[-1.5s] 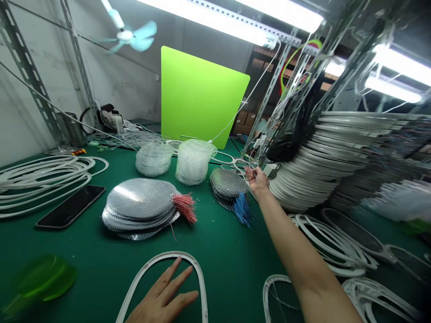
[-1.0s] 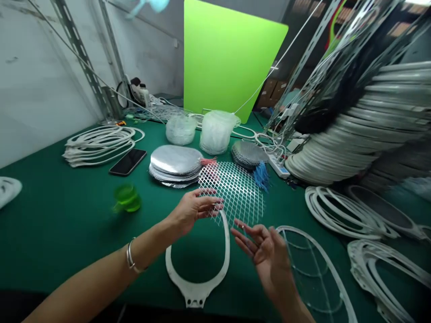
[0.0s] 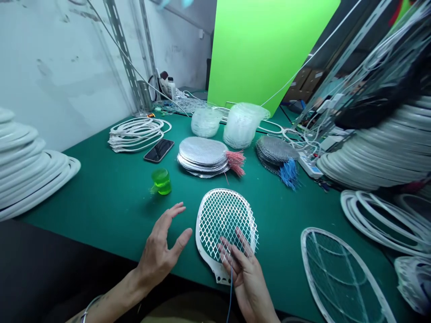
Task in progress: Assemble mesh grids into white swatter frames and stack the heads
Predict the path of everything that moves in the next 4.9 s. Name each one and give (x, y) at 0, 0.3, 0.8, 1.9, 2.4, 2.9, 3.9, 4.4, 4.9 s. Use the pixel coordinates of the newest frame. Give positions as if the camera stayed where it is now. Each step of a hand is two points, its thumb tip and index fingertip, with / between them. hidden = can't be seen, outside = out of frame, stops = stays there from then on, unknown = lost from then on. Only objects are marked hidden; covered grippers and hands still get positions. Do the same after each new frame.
coarse metal mesh with blue wire: (229, 226) (229, 226) (230, 220) (228, 217) (228, 220) (228, 219) (223, 206) stops
left hand: (188, 229)/(184, 209) (190, 227)/(190, 215) (229, 232)/(229, 211) (222, 292)/(234, 274) (231, 302)/(235, 298) (229, 284)/(228, 295) unknown
right hand: (234, 241)/(240, 231) (231, 240)/(239, 232) (232, 237)/(234, 233) (224, 250)/(219, 221) (225, 263)/(220, 220) unknown

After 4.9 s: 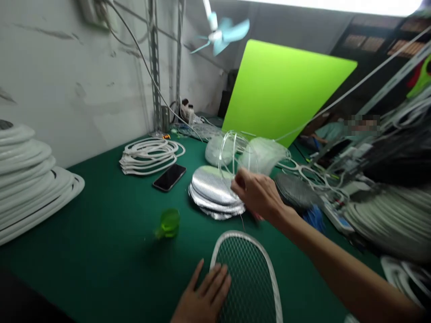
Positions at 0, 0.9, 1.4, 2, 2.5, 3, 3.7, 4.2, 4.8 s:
white swatter frame, open half: (245, 283) (245, 283) (245, 283) (243, 302) stops
clear ribbed plastic spacer: (237, 158) (249, 294) (247, 295) (242, 298) stops
left hand: (227, 315)/(235, 284) (242, 234)/(240, 235) (239, 234)/(239, 236) (241, 234)/(241, 235) (240, 232)/(240, 233) (241, 232)/(241, 233) (240, 232)/(241, 235) stops
right hand: (236, 183)/(238, 186) outside outside (260, 274)/(258, 276) (248, 238)/(251, 240) (249, 238)/(252, 240) (253, 237)/(254, 243) (252, 238)/(254, 244) (251, 241)/(252, 239)

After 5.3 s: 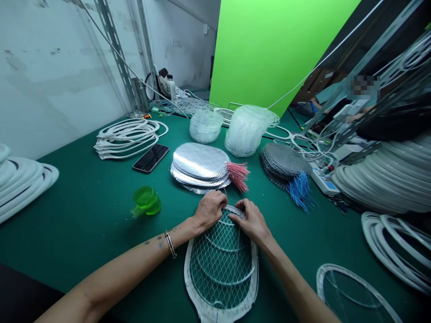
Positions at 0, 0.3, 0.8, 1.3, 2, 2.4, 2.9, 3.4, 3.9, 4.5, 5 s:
white swatter frame, open half: (222, 260) (222, 261) (221, 260) (220, 260) (219, 261) (219, 262) (219, 262) (219, 261) (218, 257) (221, 246) (223, 243)
left hand: (223, 204)/(226, 208) (224, 204)/(227, 208) (221, 201)/(223, 205) (223, 202)/(224, 205) (225, 202)/(226, 205) (225, 202)/(226, 205) (224, 203)/(227, 205) (224, 206)/(227, 208) (225, 203)/(227, 203) (191, 303)/(202, 308) (208, 308)/(220, 308)
right hand: (232, 215)/(237, 208) (231, 215)/(235, 207) (239, 209)/(241, 213) (240, 209)/(241, 213) (241, 210)/(243, 214) (241, 210)/(243, 214) (240, 211)/(244, 215) (240, 211)/(245, 214) (238, 211)/(244, 213) outside outside

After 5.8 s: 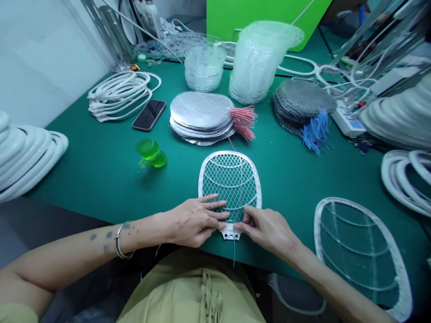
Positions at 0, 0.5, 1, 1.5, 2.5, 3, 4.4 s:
clear ribbed plastic spacer: (230, 188) (231, 197) (231, 197) (231, 197) (231, 197) hidden hidden
fine silver mesh with red wire: (201, 109) (201, 109) (201, 109) (199, 109) (245, 181) (236, 200) (238, 195)
left hand: (215, 230)/(232, 229) (214, 199)/(215, 170) (212, 117)/(212, 115) (213, 109)/(204, 102) (218, 194)/(239, 191) (211, 210)/(235, 206) (243, 191)/(239, 167)
right hand: (236, 223)/(247, 226) (239, 223)/(252, 189) (255, 204)/(249, 189) (228, 106)/(234, 104) (246, 206)/(247, 196) (236, 225)/(240, 217) (239, 228)/(245, 202)

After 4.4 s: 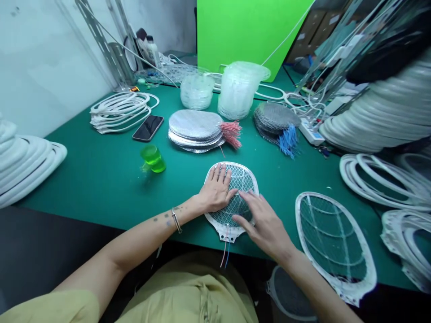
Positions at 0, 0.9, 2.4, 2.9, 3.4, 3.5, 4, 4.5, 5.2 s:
white swatter frame with ribbed mesh: (333, 240) (333, 240) (333, 240) (291, 216) (257, 196) (246, 198) (231, 197) stops
left hand: (235, 190)/(230, 170) (223, 261)/(230, 257) (228, 201)/(229, 181) (234, 201)/(232, 181) (225, 179)/(230, 175) (216, 177)/(220, 175) (209, 175)/(208, 181) (208, 178)/(208, 183) (208, 179)/(204, 187)
right hand: (234, 218)/(237, 198) (225, 235)/(218, 193) unknown

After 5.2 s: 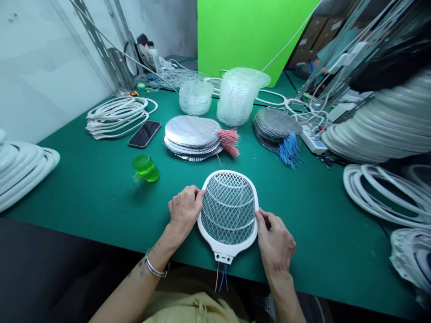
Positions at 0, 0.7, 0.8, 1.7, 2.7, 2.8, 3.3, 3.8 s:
small green plastic bottle: (145, 168) (145, 168) (145, 168) (145, 168) (151, 168) (182, 198) (198, 217) (218, 160)
left hand: (203, 190)/(199, 198) (206, 226)/(214, 181) (207, 226)/(214, 181) (210, 229)/(214, 184) (167, 180)/(154, 157) (191, 210)/(184, 179) (207, 231)/(211, 204) (227, 169)/(226, 146)
right hand: (260, 212)/(259, 213) (242, 233)/(253, 194) (239, 233)/(253, 194) (211, 232)/(216, 199) (229, 227)/(248, 193) stops

